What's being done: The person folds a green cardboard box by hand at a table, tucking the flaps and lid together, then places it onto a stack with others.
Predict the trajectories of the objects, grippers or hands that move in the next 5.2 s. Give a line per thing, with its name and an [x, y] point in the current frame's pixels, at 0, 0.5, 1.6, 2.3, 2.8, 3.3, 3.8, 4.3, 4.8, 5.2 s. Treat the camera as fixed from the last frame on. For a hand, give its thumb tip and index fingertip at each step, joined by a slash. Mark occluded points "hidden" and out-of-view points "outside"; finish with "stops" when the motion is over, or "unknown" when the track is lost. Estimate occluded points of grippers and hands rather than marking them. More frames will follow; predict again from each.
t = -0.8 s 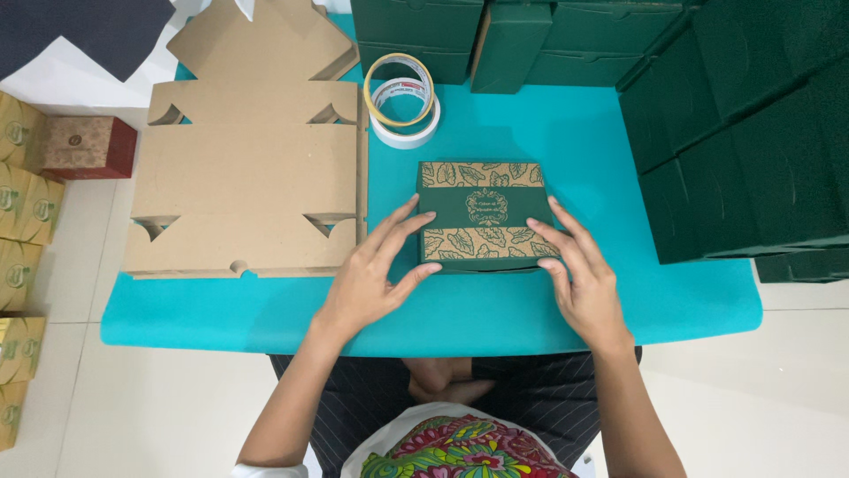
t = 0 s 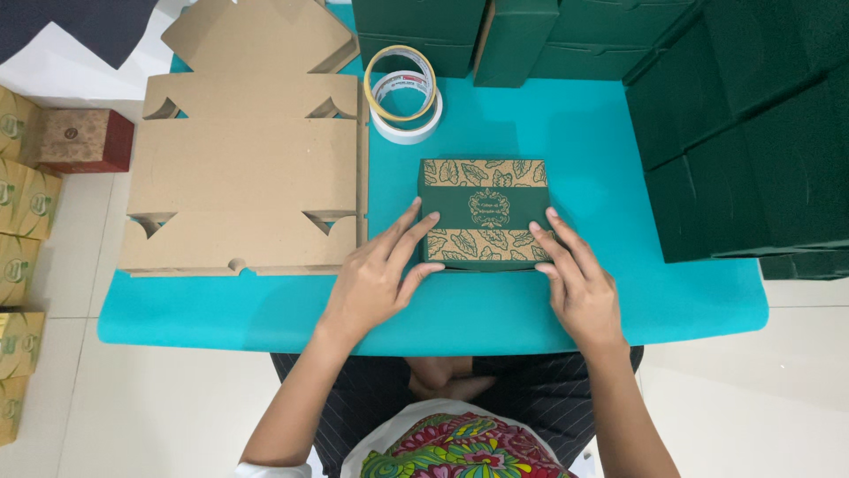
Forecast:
green cardboard box with tan leaf-patterned bands: [487, 212] [486, 212] [485, 212] [486, 211] [658, 27] outside outside outside outside hidden
left hand: [444, 267]/[442, 217] [443, 270]/[442, 218] [471, 207]/[455, 150] [423, 238]/[395, 190] [539, 157]/[532, 33] outside outside outside [529, 163]/[582, 76] [257, 265]/[240, 243]
right hand: [536, 263]/[525, 229] [538, 263]/[527, 231] [501, 204]/[516, 156] [548, 255]/[574, 204] [653, 149]/[786, 55] outside outside outside outside [486, 142]/[481, 145]

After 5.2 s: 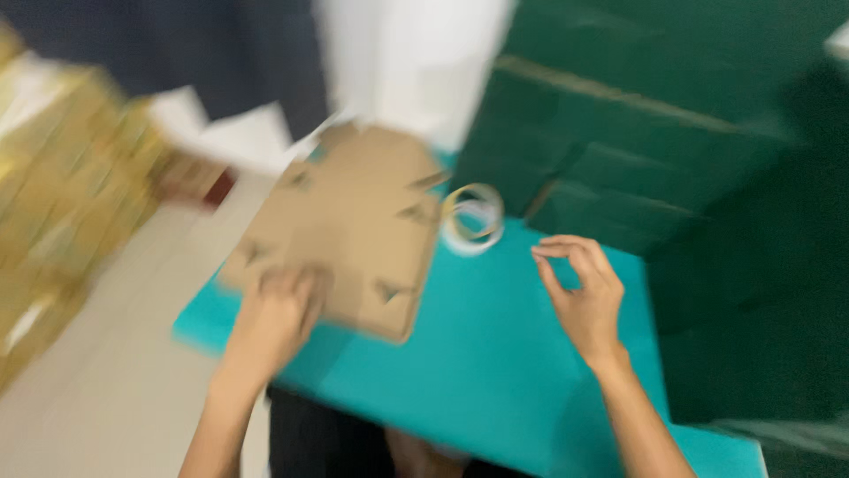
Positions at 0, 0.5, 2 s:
left hand: [327, 298]/[321, 277] [324, 322]/[325, 283] [312, 310]/[324, 274]
right hand: [538, 256]/[536, 256] [362, 322]/[363, 276] [383, 334]/[385, 292]

